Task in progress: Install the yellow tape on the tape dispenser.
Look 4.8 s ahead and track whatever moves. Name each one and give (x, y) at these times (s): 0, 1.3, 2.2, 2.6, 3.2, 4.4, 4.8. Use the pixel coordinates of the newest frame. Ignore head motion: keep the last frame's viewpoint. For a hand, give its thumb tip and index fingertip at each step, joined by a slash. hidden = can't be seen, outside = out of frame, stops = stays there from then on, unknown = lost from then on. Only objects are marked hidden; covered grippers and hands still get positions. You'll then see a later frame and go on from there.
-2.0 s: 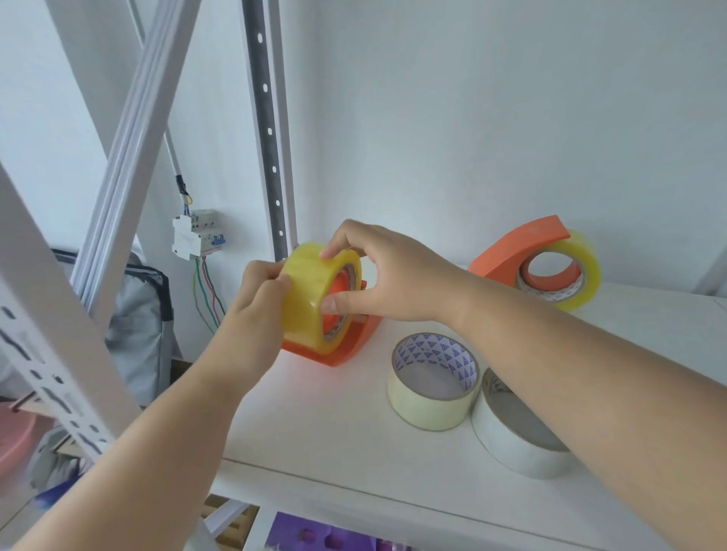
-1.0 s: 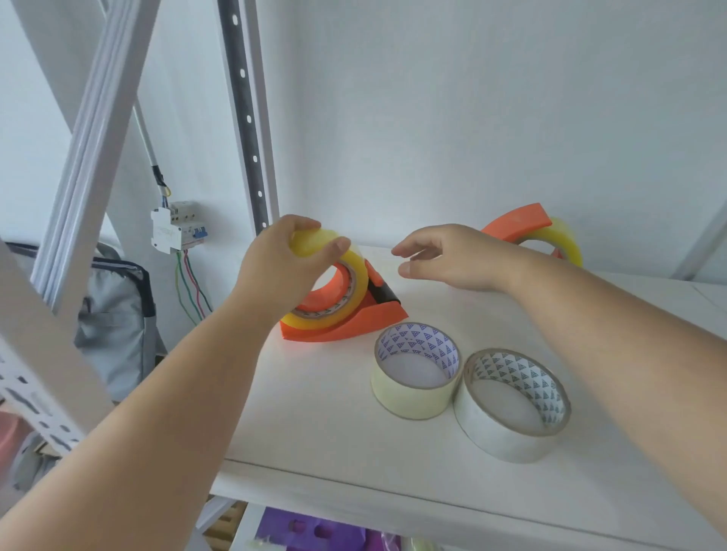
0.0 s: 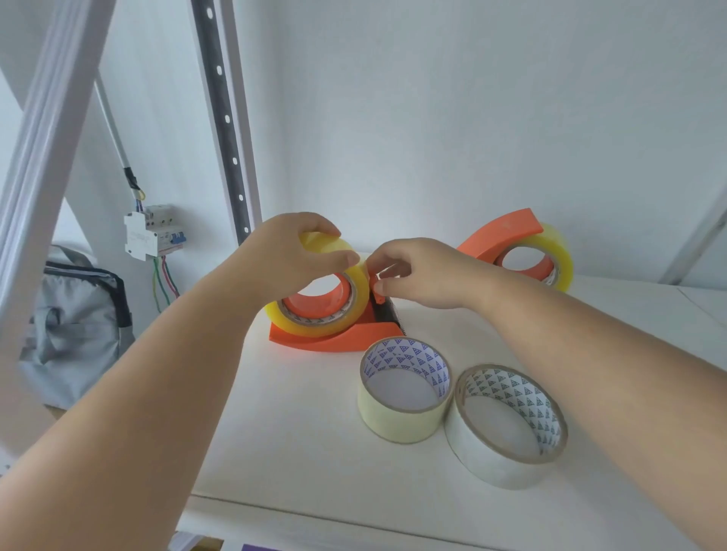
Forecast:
left hand: (356, 248)/(343, 233) (352, 270)/(345, 235) (348, 268)/(341, 239) (356, 273)/(352, 242) (351, 267)/(343, 242) (350, 268)/(340, 240) (344, 262)/(330, 241)
right hand: (374, 285)/(361, 270) (366, 309)/(359, 288) (380, 310)/(370, 298) (385, 302)/(380, 301) (375, 288)/(363, 287) (365, 308)/(363, 298) (372, 300)/(371, 288)

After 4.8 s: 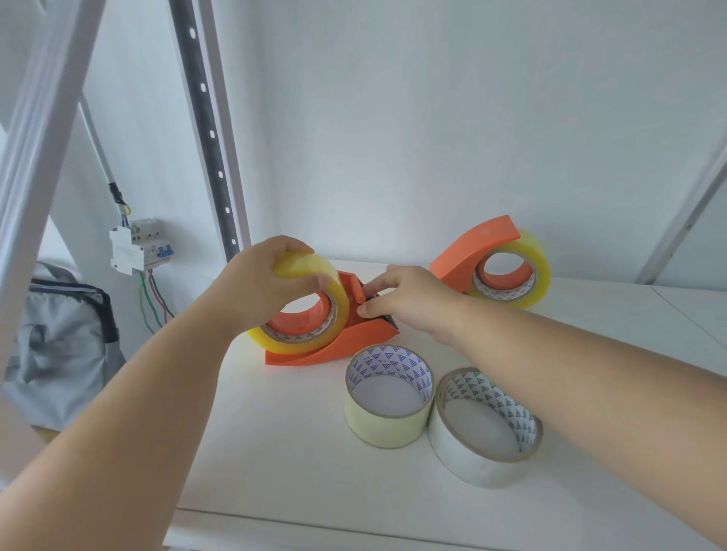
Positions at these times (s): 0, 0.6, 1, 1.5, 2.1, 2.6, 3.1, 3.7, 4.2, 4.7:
orange tape dispenser: (341, 332) (342, 333) (343, 331) (347, 331) (346, 330) (348, 334) (349, 332) (373, 326) (376, 328) (380, 325)
yellow tape roll: (299, 306) (305, 304) (305, 302) (308, 299) (307, 302) (306, 303) (308, 300) (325, 306) (332, 304) (331, 303)
left hand: (328, 273)/(315, 252) (337, 263)/(318, 247) (332, 259)/(316, 247) (342, 265)/(330, 247) (336, 264)/(323, 252) (333, 269)/(323, 249) (334, 266)/(331, 242) (331, 276)/(340, 265) (387, 263)/(357, 236) (373, 273)/(366, 265)
right hand: (358, 309)/(356, 297) (355, 301)/(359, 302) (358, 301)/(361, 302) (367, 296)/(370, 309) (356, 300)/(357, 300) (363, 288)/(370, 306) (377, 282)/(378, 291) (414, 273)/(411, 282) (398, 281)/(388, 268) (406, 279)/(401, 282)

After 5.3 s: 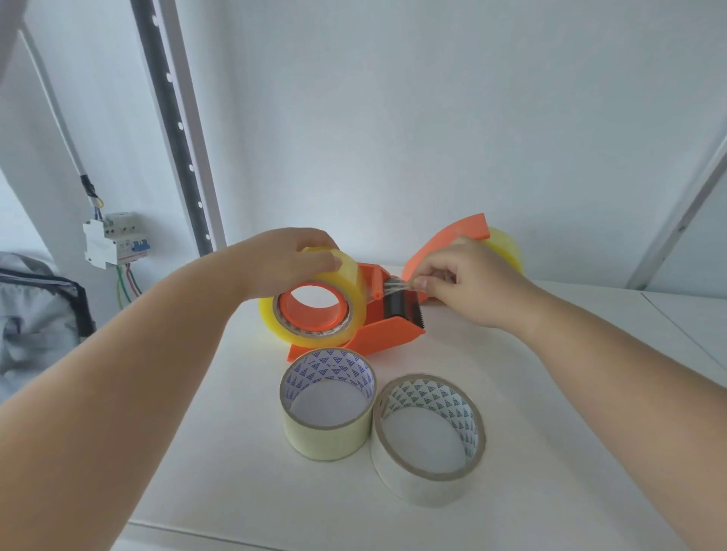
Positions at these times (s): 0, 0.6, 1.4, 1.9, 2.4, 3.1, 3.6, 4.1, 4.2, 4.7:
orange tape dispenser: (363, 319) (376, 315) (380, 329) (382, 331) (382, 333) (380, 329) (385, 314) (391, 323) (393, 325) (386, 319)
yellow tape roll: (311, 300) (325, 300) (347, 302) (351, 300) (351, 301) (341, 299) (336, 293) (346, 297) (352, 297) (344, 297)
left hand: (343, 254)/(347, 258) (339, 285)/(329, 257) (413, 274)/(376, 244) (394, 279)/(385, 262) (400, 283)/(389, 268) (391, 275)/(391, 264) (351, 244)/(371, 249) (367, 245)/(402, 249) (385, 248)/(402, 249) (402, 253)/(370, 264)
right hand: (413, 276)/(408, 285) (438, 281)/(434, 290) (425, 276)/(411, 250) (424, 278)/(413, 251) (420, 289)/(409, 265) (427, 280)/(404, 263) (463, 271)/(445, 255) (467, 267)/(449, 257) (471, 266)/(454, 257) (457, 278)/(454, 271)

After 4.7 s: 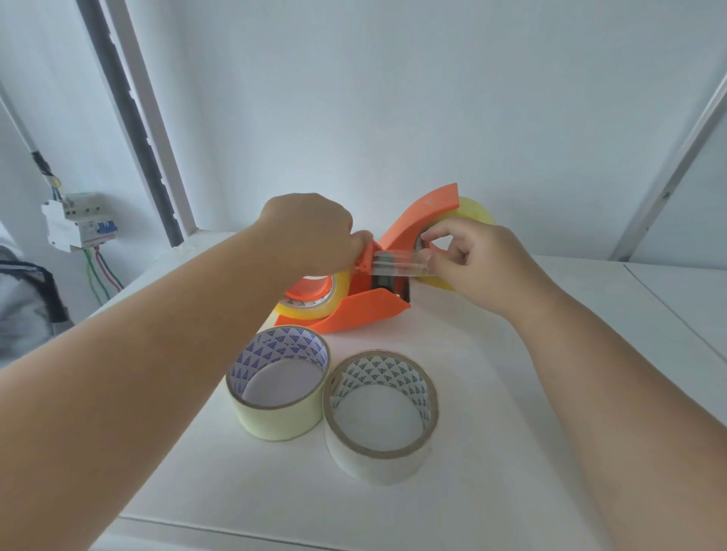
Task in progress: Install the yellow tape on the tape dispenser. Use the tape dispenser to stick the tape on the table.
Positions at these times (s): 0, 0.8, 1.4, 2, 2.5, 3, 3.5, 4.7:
orange tape dispenser: (353, 295) (353, 292) (308, 296) (313, 302) (322, 296) (340, 263) (388, 223) (383, 176)
yellow tape roll: (308, 274) (303, 271) (262, 270) (271, 272) (270, 271) (283, 249) (328, 237) (381, 235)
left hand: (367, 225)/(336, 239) (317, 210)/(345, 223) (285, 205)/(308, 226) (331, 249)/(319, 233) (313, 228)/(317, 230) (320, 202)/(313, 209) (338, 160)/(339, 185) (334, 215)/(356, 216)
right hand: (423, 251)/(421, 243) (459, 233)/(448, 227) (434, 276)/(430, 286) (371, 270)/(370, 266) (411, 261)/(408, 249) (432, 232)/(423, 231) (419, 206)/(407, 242) (399, 217)/(410, 164)

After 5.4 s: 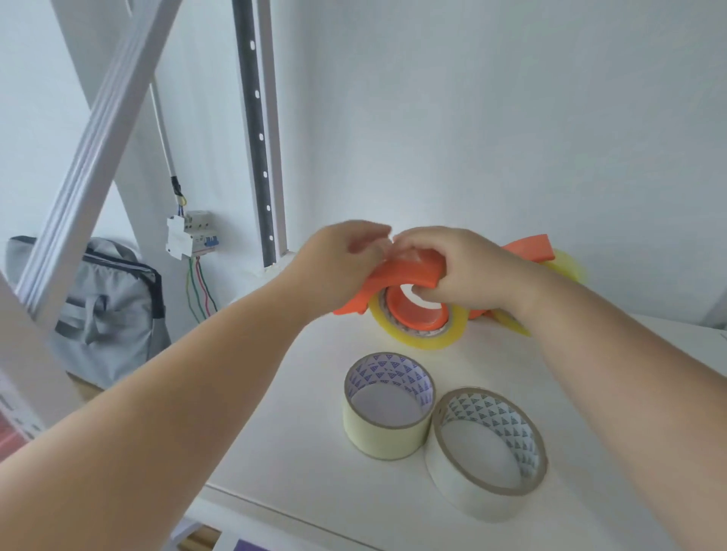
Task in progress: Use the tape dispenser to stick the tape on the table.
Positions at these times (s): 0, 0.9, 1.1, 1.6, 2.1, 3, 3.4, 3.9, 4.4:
orange tape dispenser: (400, 282) (396, 306) (396, 307) (395, 307) (394, 309) (388, 324) stops
yellow tape roll: (417, 304) (440, 317) (440, 319) (440, 317) (442, 319) (436, 322) stops
left hand: (384, 235)/(397, 228) (269, 275)/(272, 278) (264, 291)/(264, 298) (260, 287)/(269, 291) (248, 292)/(264, 295) (331, 330)/(343, 316) (335, 333)/(343, 309) stops
right hand: (417, 290)/(382, 258) (438, 301)/(392, 283) (434, 314)/(391, 285) (410, 312)/(397, 284) (385, 299)/(407, 290) (356, 296)/(360, 305) (355, 313)/(350, 314) (361, 330)/(351, 314) (354, 337)/(351, 314)

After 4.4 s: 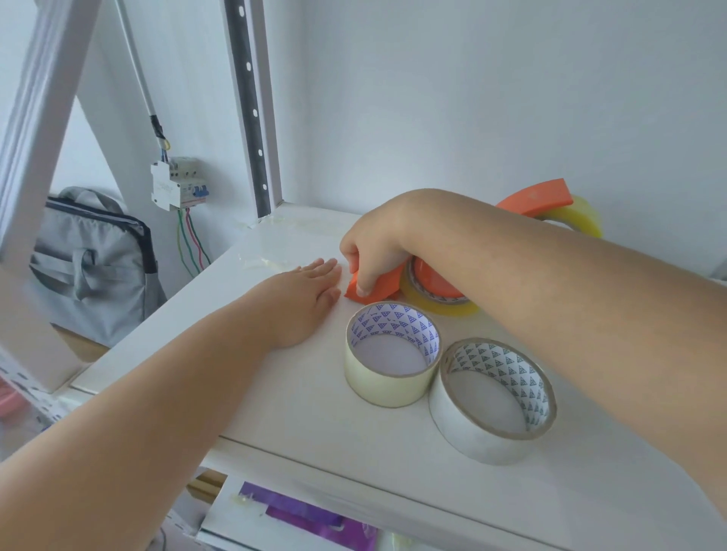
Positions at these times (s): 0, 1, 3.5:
orange tape dispenser: (398, 274) (455, 285) (520, 304)
yellow tape roll: (443, 274) (503, 289) (576, 311)
left hand: (335, 287)/(345, 260) (336, 291)/(351, 268) (368, 279)/(388, 278)
right hand: (356, 287)/(353, 264) (423, 311)/(402, 278) (495, 327)/(475, 311)

